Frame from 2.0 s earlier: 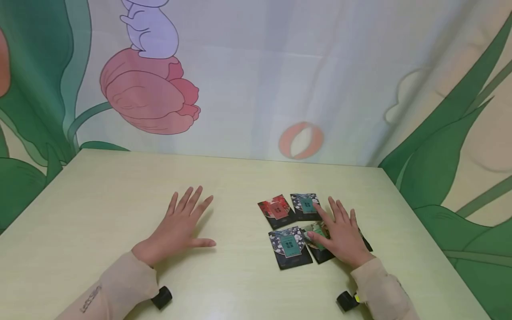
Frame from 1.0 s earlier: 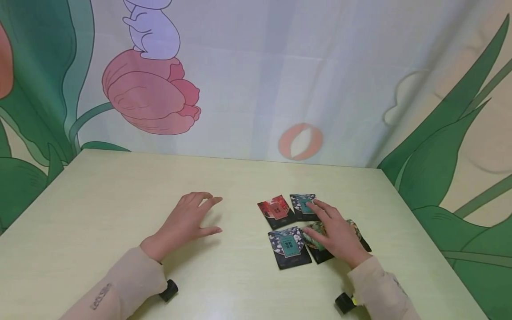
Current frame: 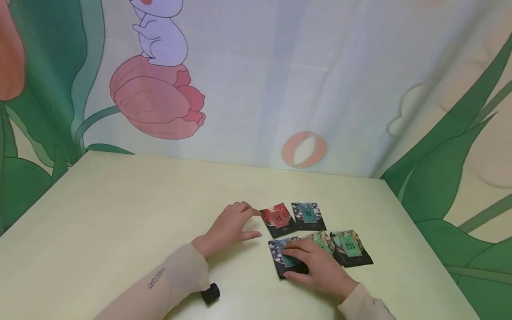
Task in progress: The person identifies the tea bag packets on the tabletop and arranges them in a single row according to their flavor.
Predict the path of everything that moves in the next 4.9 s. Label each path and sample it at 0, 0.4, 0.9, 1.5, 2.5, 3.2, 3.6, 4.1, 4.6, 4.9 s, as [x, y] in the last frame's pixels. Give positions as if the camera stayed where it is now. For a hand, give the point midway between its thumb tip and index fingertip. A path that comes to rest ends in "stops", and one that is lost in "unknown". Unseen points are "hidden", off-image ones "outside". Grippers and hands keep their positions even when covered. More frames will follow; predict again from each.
red tea bag packet: [278, 220] [280, 220] [281, 219] [278, 220] [259, 220] [243, 231] [233, 235] [222, 243] [216, 246] [215, 246]
left hand: [260, 220] [275, 221] [280, 224] [276, 223] [257, 223] [243, 231] [233, 236] [220, 243] [215, 248] [215, 248]

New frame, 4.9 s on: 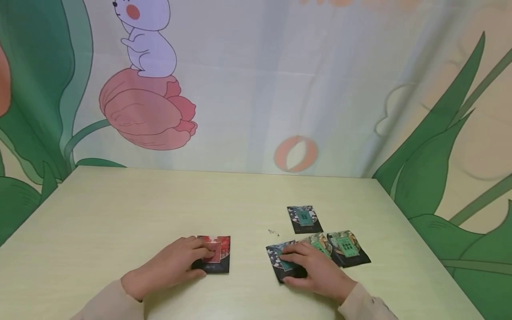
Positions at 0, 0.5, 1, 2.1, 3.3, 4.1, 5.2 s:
blue floral tea bag packet: [286, 262] [283, 260] [276, 256] [257, 254] [246, 254] stops
right hand: [278, 259] [276, 258] [268, 254] [251, 251] [240, 252] [252, 236] [300, 214]

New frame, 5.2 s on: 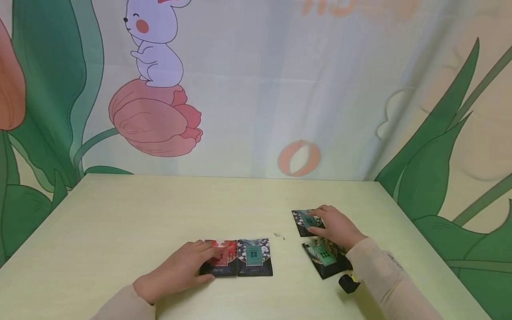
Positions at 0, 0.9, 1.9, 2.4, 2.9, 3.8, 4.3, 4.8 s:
blue floral tea bag packet: [309, 222] [306, 222] [292, 224] [284, 228] [281, 234] [284, 245] [285, 250] [287, 253]
right hand: [304, 217] [301, 220] [287, 224] [281, 229] [277, 234] [279, 245] [280, 250] [281, 254]

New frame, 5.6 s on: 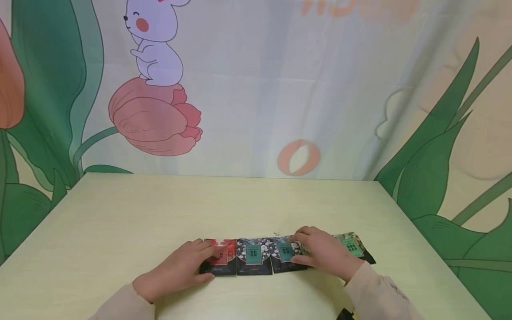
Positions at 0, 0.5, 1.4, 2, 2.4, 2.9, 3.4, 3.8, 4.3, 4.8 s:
right hand: [289, 243] [306, 247] [312, 249] [310, 244] [306, 241] [303, 240] [302, 239] [303, 236] [316, 232] [325, 231]

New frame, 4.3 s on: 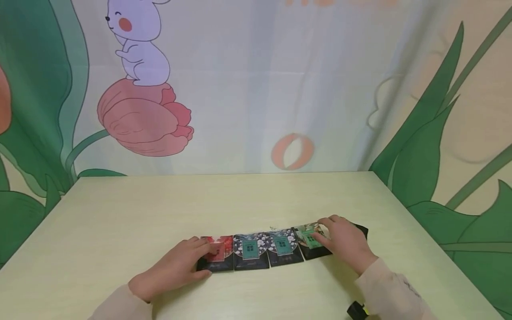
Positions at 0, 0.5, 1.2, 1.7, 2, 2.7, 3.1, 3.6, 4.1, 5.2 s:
green tea bag packet: [357, 232] [345, 233] [349, 233] [349, 232] [348, 231] [347, 234] [345, 234] [343, 234] [340, 234] [339, 234]
right hand: [312, 225] [321, 223] [339, 224] [338, 226] [338, 228] [335, 229] [334, 229] [332, 229] [329, 228] [328, 229]

